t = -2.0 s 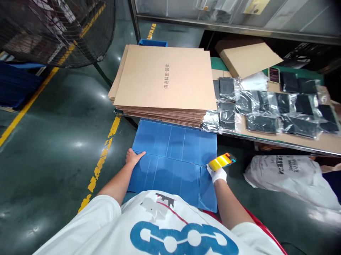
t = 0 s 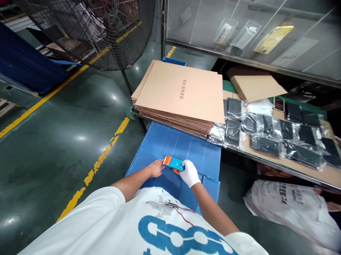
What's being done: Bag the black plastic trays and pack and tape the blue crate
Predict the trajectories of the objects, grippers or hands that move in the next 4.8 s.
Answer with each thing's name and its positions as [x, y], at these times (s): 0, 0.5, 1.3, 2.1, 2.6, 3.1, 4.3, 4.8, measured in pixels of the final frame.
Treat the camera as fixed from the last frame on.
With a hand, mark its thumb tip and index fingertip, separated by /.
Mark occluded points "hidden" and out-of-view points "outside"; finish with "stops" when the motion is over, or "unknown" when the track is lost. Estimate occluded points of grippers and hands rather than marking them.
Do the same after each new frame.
blue and orange tape dispenser: [175, 164] [179, 160] [158, 153] [157, 155] [160, 156] [157, 152] hidden [229, 184]
left hand: [162, 173]/[167, 166] [165, 151]/[169, 152] [155, 146]/[155, 148] [127, 140]/[128, 142] [145, 149]/[145, 150] [136, 148]/[139, 147] [200, 221]/[210, 202] [205, 197]/[205, 180]
right hand: [180, 169]/[182, 165] [185, 166]/[185, 156] [164, 160]/[161, 149] [162, 160]/[159, 151] [164, 161]/[162, 153] [164, 156]/[157, 150] unknown

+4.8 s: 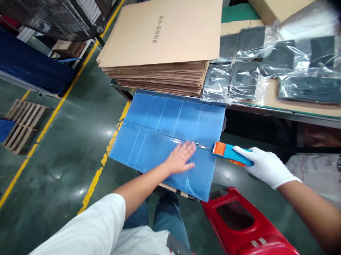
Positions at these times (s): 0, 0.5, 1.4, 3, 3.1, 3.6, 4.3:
blue and orange tape dispenser: [232, 154] [237, 154] [287, 238] outside outside outside [181, 215]
left hand: [195, 170]/[196, 150] [199, 169]/[205, 148] [239, 185]/[241, 176] [86, 239]/[114, 230] [100, 242]/[116, 231] [139, 220]/[145, 201] [197, 146]/[194, 146]
right hand: [241, 159]/[234, 148] [251, 161]/[240, 151] [301, 251]/[297, 226] outside outside outside [179, 234]/[185, 219]

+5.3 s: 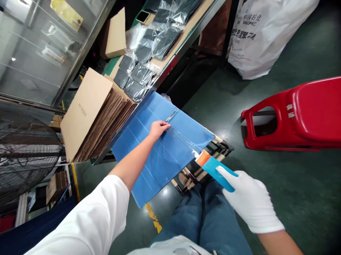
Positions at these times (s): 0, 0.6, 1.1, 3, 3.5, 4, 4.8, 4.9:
blue and orange tape dispenser: [216, 169] [220, 170] [218, 169] [259, 214] outside outside [293, 223] [285, 234]
left hand: [170, 126]/[169, 126] [171, 125]/[170, 127] [167, 121]/[164, 119] [205, 170]/[214, 157] [198, 151]/[198, 136] [214, 135]/[211, 138] [238, 198]/[234, 184] [228, 217]/[233, 195]
right hand: [230, 182]/[219, 169] [234, 183]/[222, 168] [231, 182]/[222, 169] [257, 209]/[261, 210] outside unknown

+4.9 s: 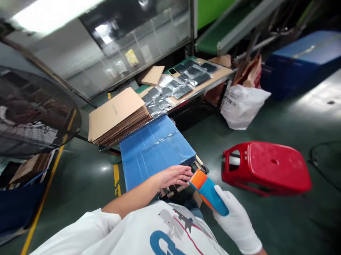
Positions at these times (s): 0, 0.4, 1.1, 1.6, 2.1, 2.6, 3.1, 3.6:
blue and orange tape dispenser: [208, 192] [175, 186] [140, 185] [146, 180] [144, 181] [143, 186] [145, 187] [143, 186]
left hand: [186, 168]/[192, 170] [151, 170]/[162, 172] [120, 179]/[128, 179] [119, 181]/[126, 179] [113, 179]/[121, 180] [112, 184]/[122, 175] [113, 181]/[116, 185] [112, 173]/[119, 177]
right hand: [217, 204]/[214, 185] [184, 197]/[175, 180] [150, 190]/[139, 178] [156, 183]/[145, 175] [155, 184]/[141, 175] [155, 189]/[139, 179] [155, 193]/[145, 182] [152, 194]/[141, 181]

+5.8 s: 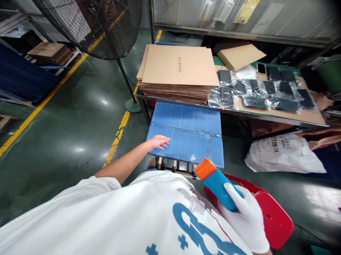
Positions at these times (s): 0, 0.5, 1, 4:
blue and orange tape dispenser: [217, 185] [202, 185] [206, 147] [233, 136]
left hand: [169, 140]/[168, 142] [189, 160]/[186, 163] [148, 129]/[147, 130] [158, 123]/[154, 120]
right hand: [222, 198]/[223, 184] [213, 188]/[214, 190] [217, 154]/[209, 146] [244, 136]/[236, 133]

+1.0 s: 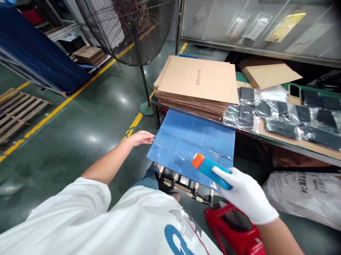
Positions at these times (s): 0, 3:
blue and orange tape dispenser: [211, 170] [248, 162]
left hand: [154, 137]/[153, 137] [166, 131]/[163, 127]
right hand: [223, 182]/[215, 170] [262, 166]/[252, 160]

